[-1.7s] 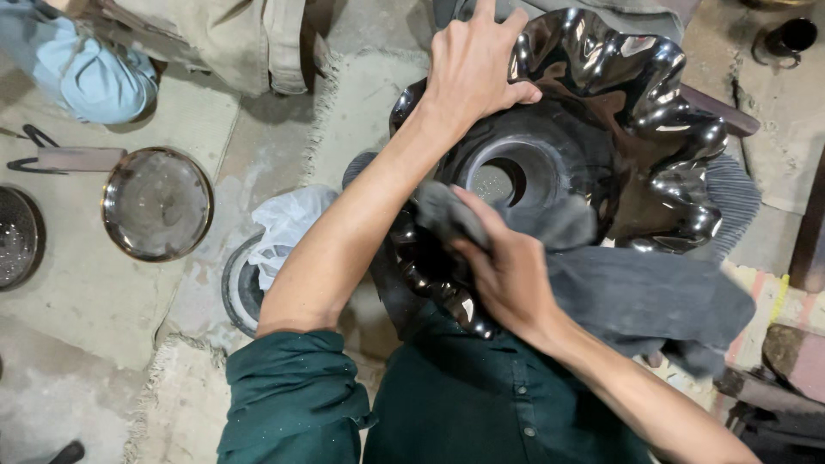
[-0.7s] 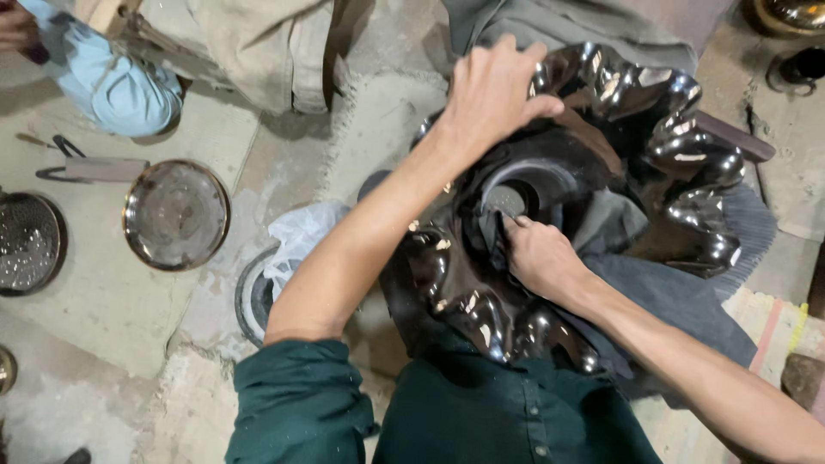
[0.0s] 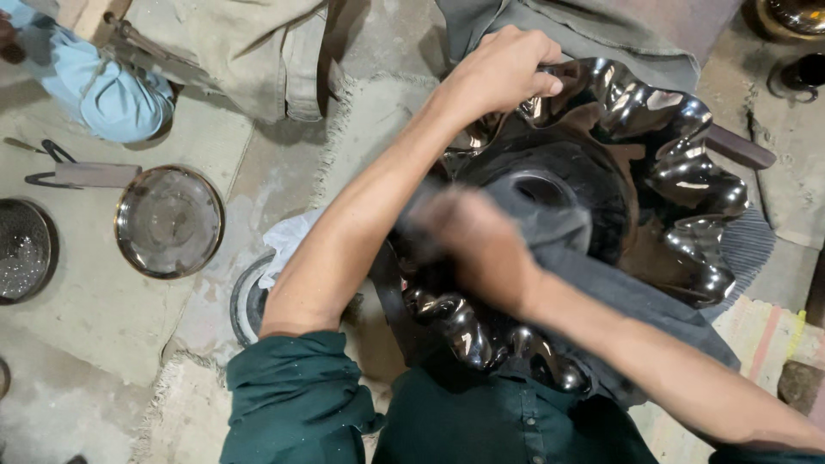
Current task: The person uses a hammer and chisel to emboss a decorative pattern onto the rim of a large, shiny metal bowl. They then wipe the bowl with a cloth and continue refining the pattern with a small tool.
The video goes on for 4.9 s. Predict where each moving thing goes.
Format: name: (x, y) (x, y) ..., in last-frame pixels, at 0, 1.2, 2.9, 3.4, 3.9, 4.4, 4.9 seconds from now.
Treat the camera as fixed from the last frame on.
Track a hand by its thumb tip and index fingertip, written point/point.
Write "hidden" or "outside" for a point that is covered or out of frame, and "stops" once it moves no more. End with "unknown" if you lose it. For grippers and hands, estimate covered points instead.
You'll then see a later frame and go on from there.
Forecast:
large shiny metal bowl with ruffled rim: (565, 222) (561, 229) (510, 226) (545, 234) (552, 231) (556, 232) (558, 233)
dark gray wiping cloth: (593, 277) (592, 319) outside outside stops
small metal tool with wooden handle: hidden hidden (751, 368) (711, 368) outside outside outside
left hand: (554, 88)/(552, 72) (559, 88)/(555, 67) (543, 94)/(534, 82) (627, 134)/(623, 105) (639, 121)/(632, 40) (670, 156)/(647, 93) (683, 163)/(668, 102)
right hand: (449, 246)/(417, 226) (476, 251)/(459, 214) outside (680, 357)/(703, 363) outside (786, 168)/outside (776, 176)/(820, 110)

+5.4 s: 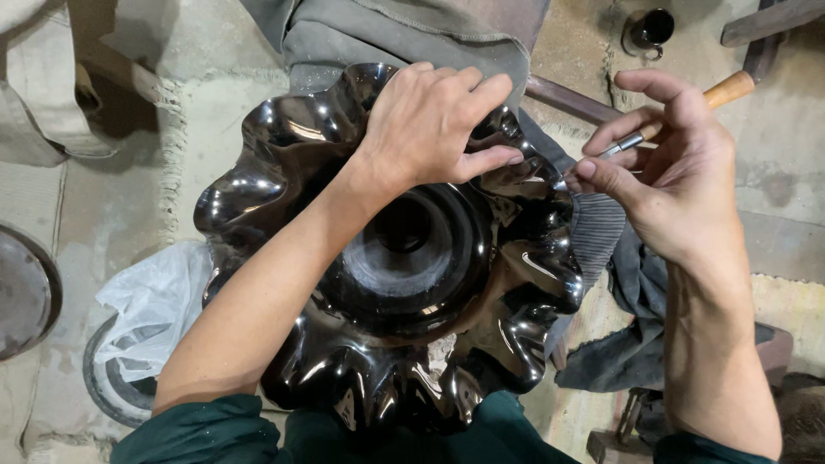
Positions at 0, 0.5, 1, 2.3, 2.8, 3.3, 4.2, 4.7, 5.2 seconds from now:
small metal tool with wooden handle: (657, 129) (664, 138) (674, 148) (684, 192) (675, 206) (673, 215) (654, 233) (648, 232) (646, 215)
right hand: (583, 161)/(621, 80) (579, 165)/(613, 101) (579, 168)/(621, 118) (592, 190)/(644, 166) (592, 201)/(648, 182) (588, 204)/(648, 190) (594, 218)/(645, 211) (591, 226)/(639, 213) (593, 239)/(634, 207)

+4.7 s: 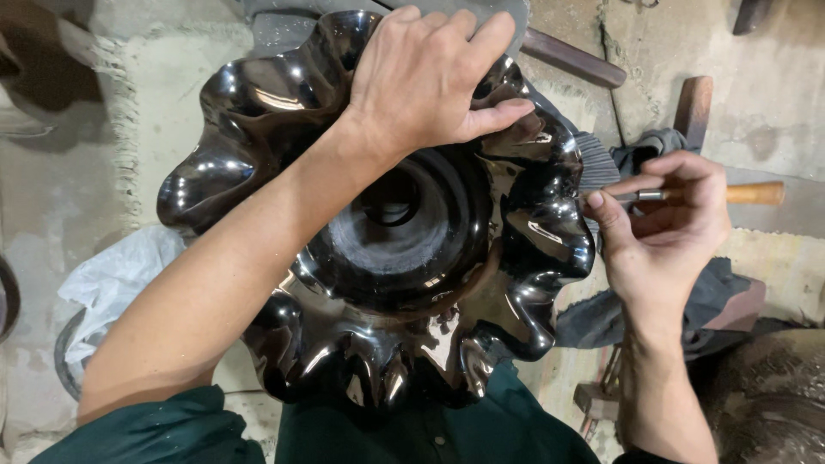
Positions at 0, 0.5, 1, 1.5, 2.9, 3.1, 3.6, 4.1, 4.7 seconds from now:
small metal tool with wooden handle: (681, 195) (687, 183) (694, 190) (687, 180) (705, 229) (706, 246) (687, 271) (662, 264) (643, 233)
left hand: (526, 107)/(488, 31) (527, 108)/(496, 32) (533, 109)/(504, 23) (525, 103)/(502, 19) (519, 99)/(498, 26) (514, 96)/(491, 29) (506, 88)/(477, 29) (479, 78)/outside (430, 54)/(376, 12)
right hand: (595, 187)/(649, 171) (596, 201)/(643, 165) (609, 213)/(648, 158) (602, 198)/(661, 120) (612, 230)/(684, 184) (616, 238)/(688, 202) (604, 247)/(684, 244) (595, 233)/(663, 244) (584, 214)/(663, 207)

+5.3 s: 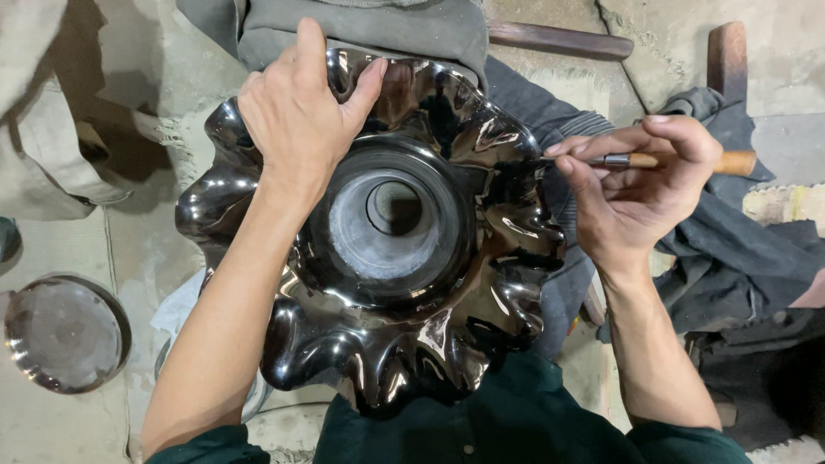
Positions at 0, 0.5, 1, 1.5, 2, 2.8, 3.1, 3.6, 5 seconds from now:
small metal tool with wooden handle: (647, 161) (647, 157) (643, 166) (639, 176) (635, 183) (646, 175) (650, 170) (658, 172) (678, 186)
left hand: (378, 65)/(316, 51) (374, 67)/(315, 54) (372, 71)/(312, 60) (372, 69)/(312, 59) (371, 69)/(311, 37) (380, 72)/(329, 27) (394, 131)/(332, 20) (403, 127)/(340, 50) (404, 124)/(342, 43)
right hand: (569, 154)/(648, 128) (564, 150)/(641, 132) (565, 156)/(641, 143) (560, 168)/(637, 157) (561, 172)/(634, 164) (567, 177)/(634, 145) (568, 174)/(633, 139) (577, 185)/(641, 140) (597, 213)/(643, 140)

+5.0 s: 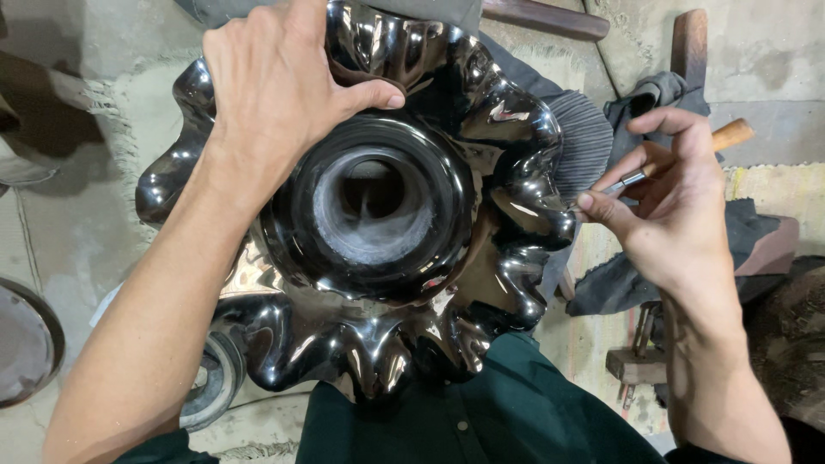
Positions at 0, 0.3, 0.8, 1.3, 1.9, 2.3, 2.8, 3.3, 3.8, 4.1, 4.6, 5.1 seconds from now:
large shiny metal bowl with ruffled rim: (365, 201) (364, 201) (361, 202) (360, 202) (359, 203) (354, 198) (333, 204) (340, 205) stops
small metal tool with wooden handle: (661, 168) (668, 186) (662, 232) (642, 250) (629, 255) (633, 194) (586, 77) (593, 78) (596, 90) (595, 94) (596, 102) (599, 105)
left hand: (390, 96)/outside (386, 96)/outside (381, 95)/outside (371, 92)/outside (358, 93)/outside (328, 87)/(216, 2) (254, 92)/(123, 64) (267, 114)/(170, 40) (267, 116)/(169, 43) (266, 116)/(170, 43) (264, 121)/(176, 54) (264, 122)/(187, 54)
right hand: (582, 194)/(632, 122) (588, 203)/(649, 143) (584, 217)/(660, 202) (574, 226)/(645, 233) (569, 223)/(642, 238) (567, 175)/(636, 178) (510, 81)/(574, 55) (515, 82)/(585, 54) (524, 91)/(593, 69) (523, 93)/(594, 73) (524, 104)/(593, 86) (523, 106)/(588, 78)

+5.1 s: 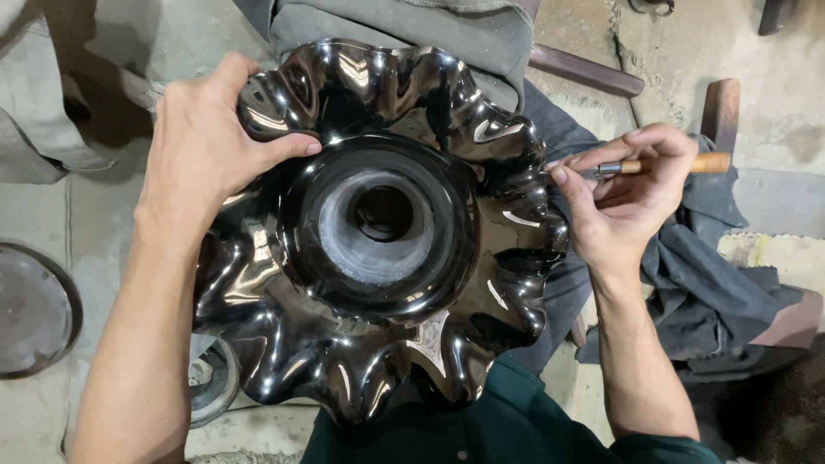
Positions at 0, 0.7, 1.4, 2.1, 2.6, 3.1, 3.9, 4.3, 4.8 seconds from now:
small metal tool with wooden handle: (637, 168) (646, 170) (648, 157) (645, 152) (656, 165) (677, 198) (661, 265) (651, 278) (641, 294)
right hand: (561, 159)/(628, 141) (571, 168)/(645, 131) (565, 177)/(626, 116) (572, 184)/(619, 102) (584, 194)/(630, 114) (589, 211)/(663, 161) (582, 244)/(671, 240) (577, 253)/(661, 259) (576, 264)/(657, 280)

